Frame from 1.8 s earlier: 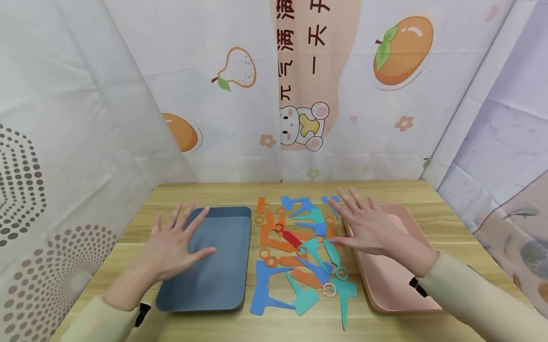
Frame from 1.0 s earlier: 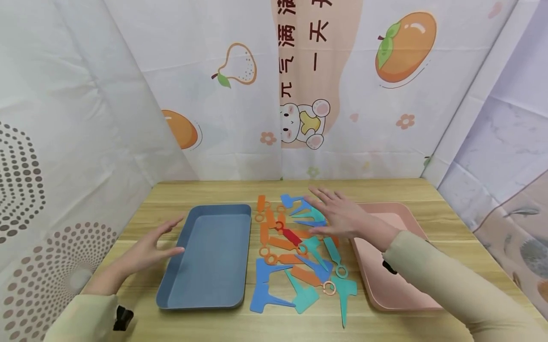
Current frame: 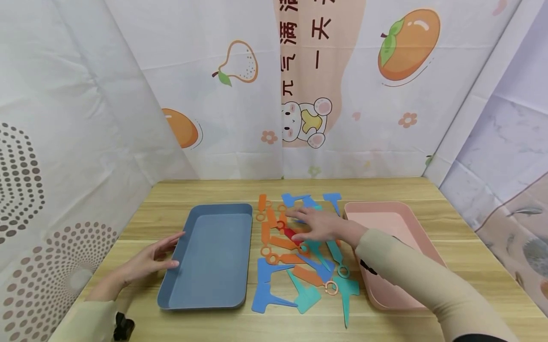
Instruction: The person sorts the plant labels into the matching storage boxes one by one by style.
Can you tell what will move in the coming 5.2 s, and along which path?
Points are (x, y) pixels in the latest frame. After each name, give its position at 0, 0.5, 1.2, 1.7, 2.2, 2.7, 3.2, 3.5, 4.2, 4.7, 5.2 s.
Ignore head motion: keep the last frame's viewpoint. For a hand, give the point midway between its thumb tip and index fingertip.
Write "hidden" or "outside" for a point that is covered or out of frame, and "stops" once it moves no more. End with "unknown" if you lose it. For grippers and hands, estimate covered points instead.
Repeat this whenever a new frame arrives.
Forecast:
orange ring-top plant label: (286, 244) (286, 244) (292, 234) (290, 239) (289, 240) (290, 240) (289, 241) (287, 232) (260, 223) (232, 228) (217, 243)
right hand: (287, 228) (288, 241) (294, 238) (298, 239) (291, 240) (293, 241) (294, 241) (291, 233) (263, 224) (233, 229) (220, 243)

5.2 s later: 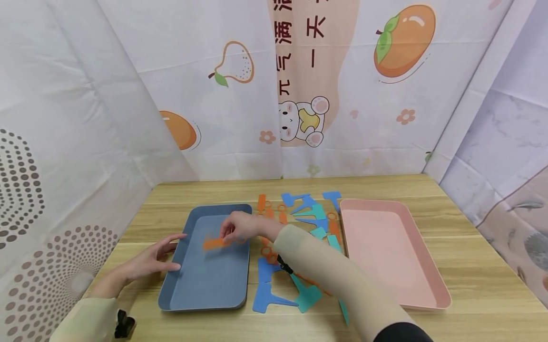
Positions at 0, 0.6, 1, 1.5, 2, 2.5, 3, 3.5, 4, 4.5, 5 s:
orange ring-top plant label: (217, 243) (220, 257) (222, 257) stops
red ring-top plant label: (291, 235) (291, 235) (291, 235) (291, 235) (291, 235) (291, 235) (292, 237) (289, 237) (287, 237) (281, 231) (263, 219)
right hand: (219, 244) (221, 257) (222, 254) (238, 234) (267, 228) (288, 234) (291, 238) (289, 240) (292, 240) (284, 232) (265, 221)

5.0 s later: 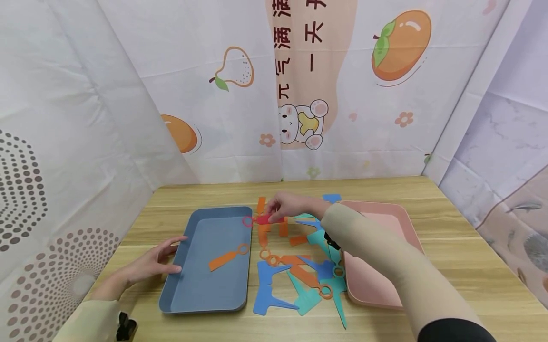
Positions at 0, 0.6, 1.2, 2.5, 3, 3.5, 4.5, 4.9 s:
red ring-top plant label: (263, 219) (232, 226) (224, 242) (231, 250) stops
right hand: (266, 223) (234, 228) (224, 245) (241, 236) (278, 227) (307, 248) (335, 271) (336, 258)

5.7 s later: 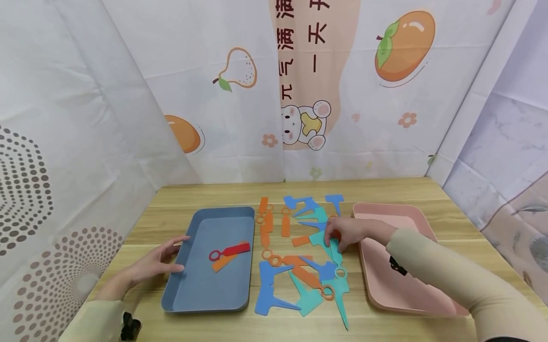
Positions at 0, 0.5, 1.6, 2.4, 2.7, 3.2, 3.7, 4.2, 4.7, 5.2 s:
teal ring-top plant label: (336, 253) (336, 252) (323, 236) (274, 215) (251, 223) (225, 234) (217, 249) (223, 258) stops
right hand: (333, 253) (334, 252) (330, 241) (277, 219) (253, 225) (227, 236) (217, 250) (223, 258) (223, 255) (242, 236)

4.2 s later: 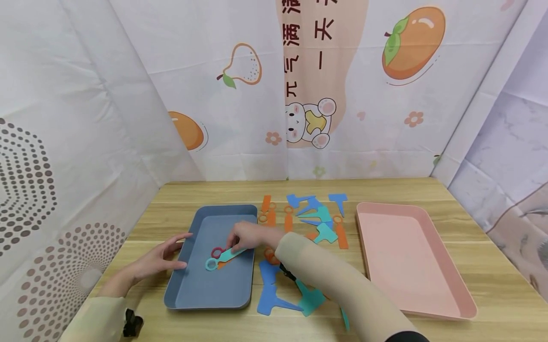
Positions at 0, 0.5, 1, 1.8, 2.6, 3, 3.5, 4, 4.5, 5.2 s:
orange ring-top plant label: (289, 221) (289, 221) (289, 221) (289, 221) (289, 226) (288, 226) (291, 223) (283, 217) (260, 215) (230, 224)
right hand: (225, 256) (226, 253) (245, 234) (283, 227) (286, 229) (288, 228) (288, 224) (284, 218) (258, 216) (226, 225)

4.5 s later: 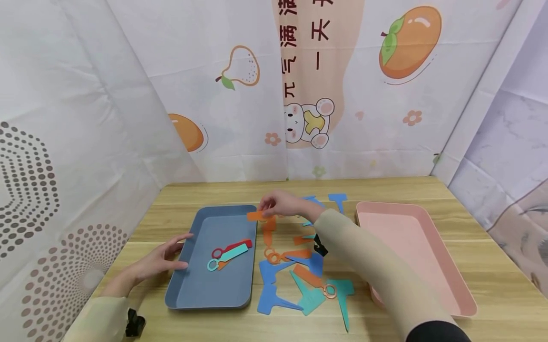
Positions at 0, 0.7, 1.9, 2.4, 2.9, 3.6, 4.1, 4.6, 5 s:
orange ring-top plant label: (259, 215) (229, 224) (228, 240) (234, 240) stops
right hand: (257, 216) (226, 225) (225, 237) (249, 221) (296, 225) (339, 234) (340, 239) stops

